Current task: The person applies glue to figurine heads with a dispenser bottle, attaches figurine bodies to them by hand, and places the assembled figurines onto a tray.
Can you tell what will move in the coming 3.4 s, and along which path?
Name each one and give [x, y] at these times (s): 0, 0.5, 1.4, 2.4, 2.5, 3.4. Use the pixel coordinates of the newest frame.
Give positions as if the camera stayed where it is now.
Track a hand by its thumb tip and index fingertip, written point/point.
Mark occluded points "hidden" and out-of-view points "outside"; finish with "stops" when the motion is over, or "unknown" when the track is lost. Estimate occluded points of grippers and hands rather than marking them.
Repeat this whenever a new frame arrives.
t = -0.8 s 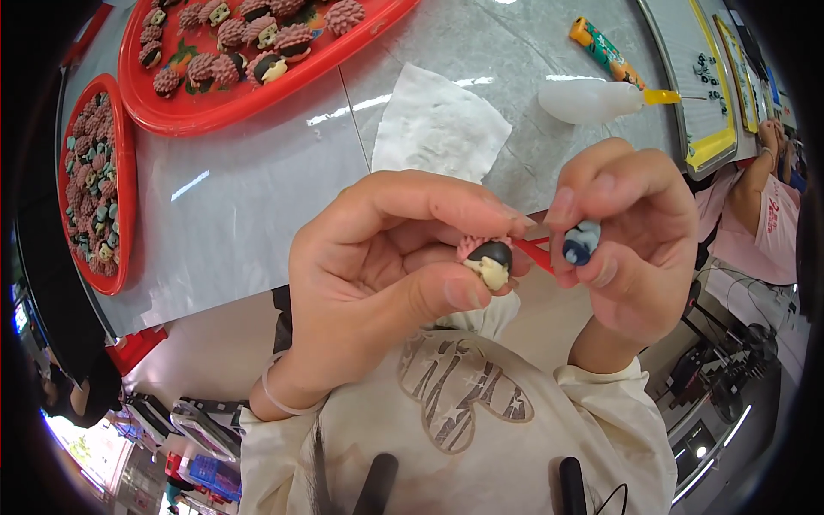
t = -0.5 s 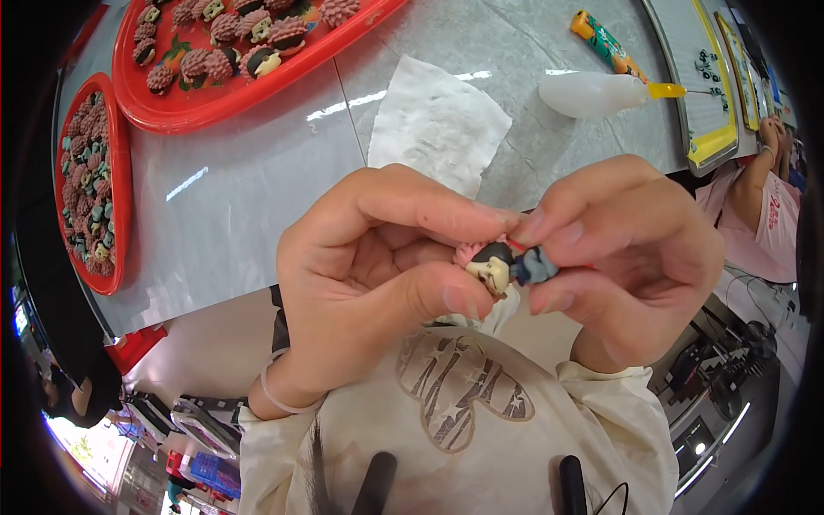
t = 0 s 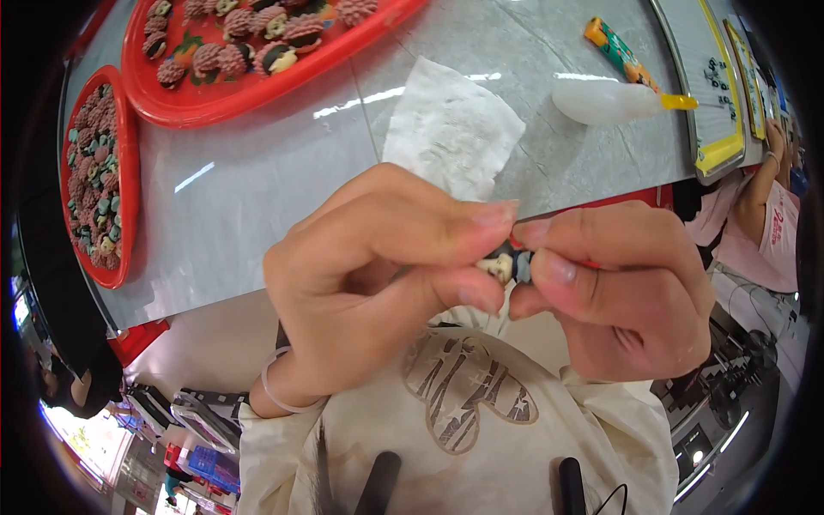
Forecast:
pink-haired figurine head: [196, 6] [196, 6] [196, 6] [351, 185] [373, 196] [469, 234]
glue bottle with yellow nozzle: [610, 102] [610, 102] [610, 102] [592, 132] [605, 139] [674, 218]
left hand: [503, 307]/[475, 243] [110, 196]/[93, 172] [80, 161]/[75, 132] [352, 218]/[365, 130] [366, 226]/[386, 147] [483, 258]/[463, 175]
right hand: [524, 268]/[567, 270] [562, 248]/[573, 179] [606, 183]/[606, 162] [618, 107]/[599, 69] [641, 113]/[610, 74] [716, 284]/[690, 156]

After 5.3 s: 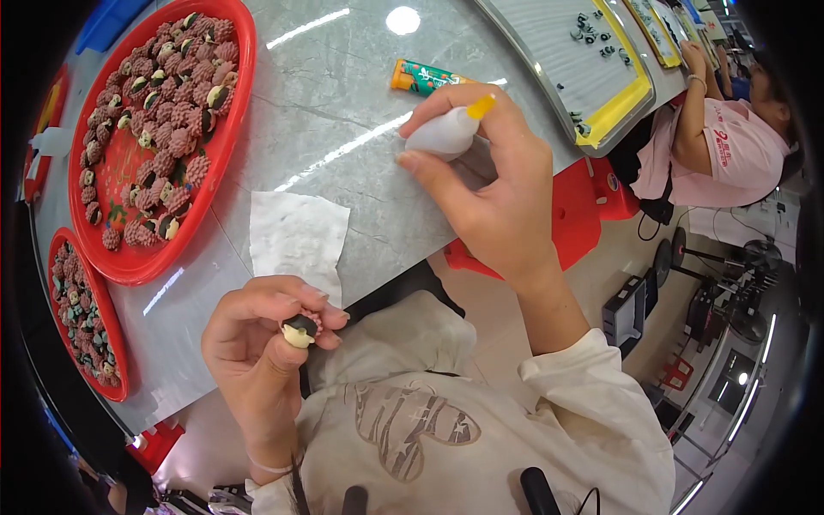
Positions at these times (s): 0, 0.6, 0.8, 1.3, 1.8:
pink-haired figurine head: [301, 330] [289, 332] [307, 332] [333, 341] [308, 338]
blue-grey figurine body: hidden [581, 128] [601, 143] [370, 335] [325, 336]
left hand: [291, 348]/[289, 301] [278, 358]/[278, 306] [294, 350]/[293, 295] [318, 369]/[312, 299] [321, 366]/[291, 319]
right hand: [428, 160]/[431, 109] [599, 118]/[590, 101] [612, 144]/[603, 111] [390, 353]/[380, 313] [333, 348]/[328, 338]

